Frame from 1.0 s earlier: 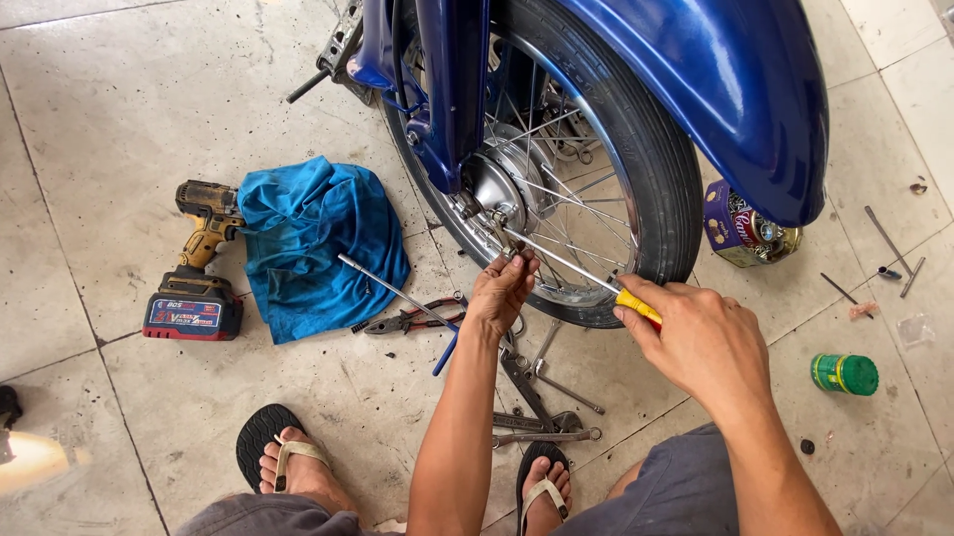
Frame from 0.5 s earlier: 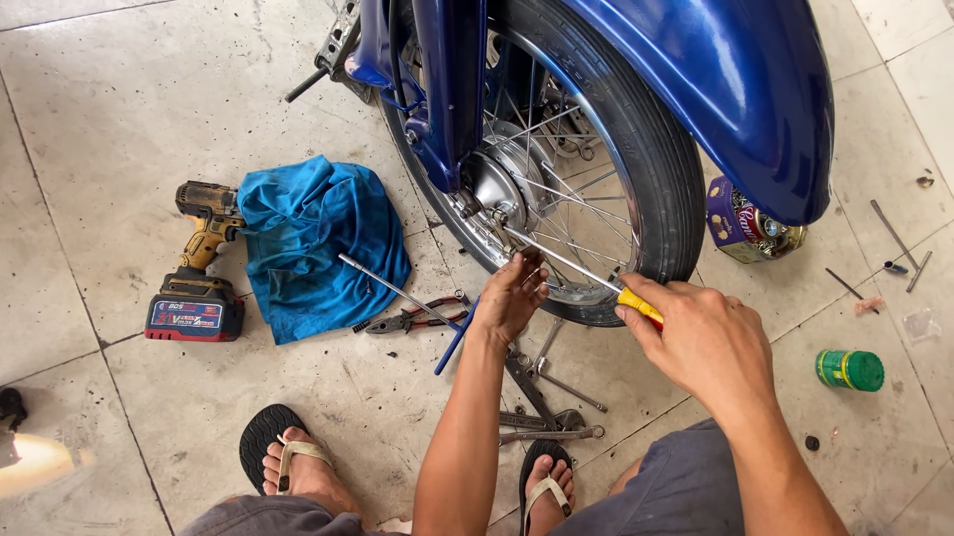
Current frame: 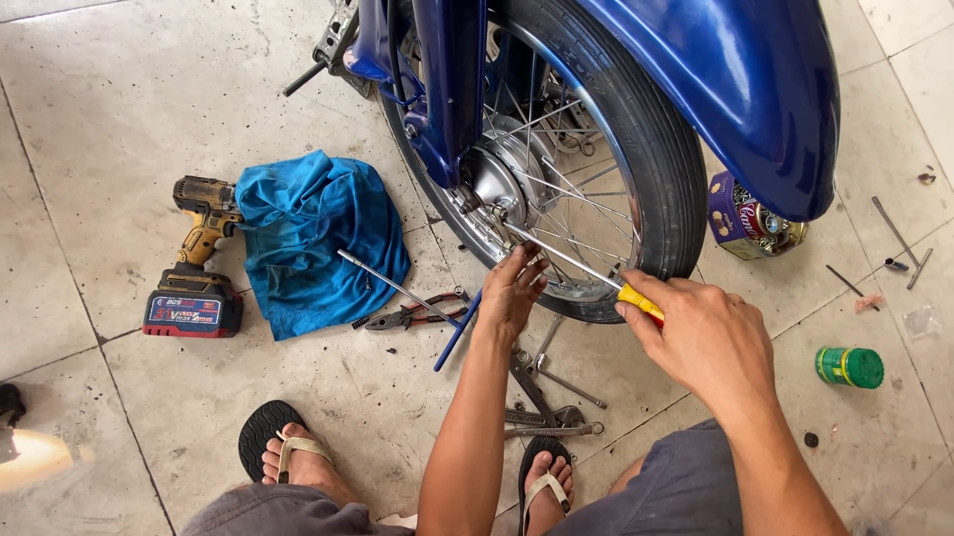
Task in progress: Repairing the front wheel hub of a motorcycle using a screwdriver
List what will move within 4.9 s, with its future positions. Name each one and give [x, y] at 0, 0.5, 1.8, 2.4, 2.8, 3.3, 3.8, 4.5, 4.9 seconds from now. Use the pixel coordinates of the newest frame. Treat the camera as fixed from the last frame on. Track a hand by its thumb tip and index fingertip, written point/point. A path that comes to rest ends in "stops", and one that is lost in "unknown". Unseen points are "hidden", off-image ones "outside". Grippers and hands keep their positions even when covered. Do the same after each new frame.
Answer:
yellow-handled screwdriver: [613, 286] [613, 285] [623, 298] stops
right hand: [634, 308]/[625, 280] [634, 307]/[635, 271] [636, 323]/[624, 290] [636, 323]/[624, 292] [640, 323]/[626, 291] stops

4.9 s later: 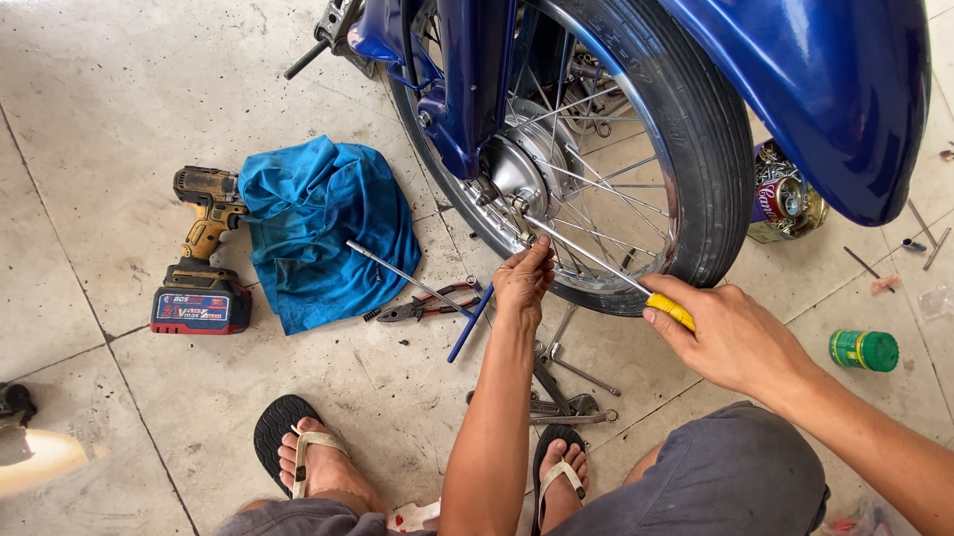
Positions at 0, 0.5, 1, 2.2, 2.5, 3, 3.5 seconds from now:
yellow-handled screwdriver: [641, 290] [641, 291] [641, 292] [643, 295] [645, 293] [653, 273] [673, 285]
right hand: [658, 319]/[647, 283] [658, 319]/[647, 283] [657, 321]/[647, 286] [660, 322]/[650, 286] [662, 321]/[652, 289] [677, 295]/[670, 265] [762, 338]/[762, 304]

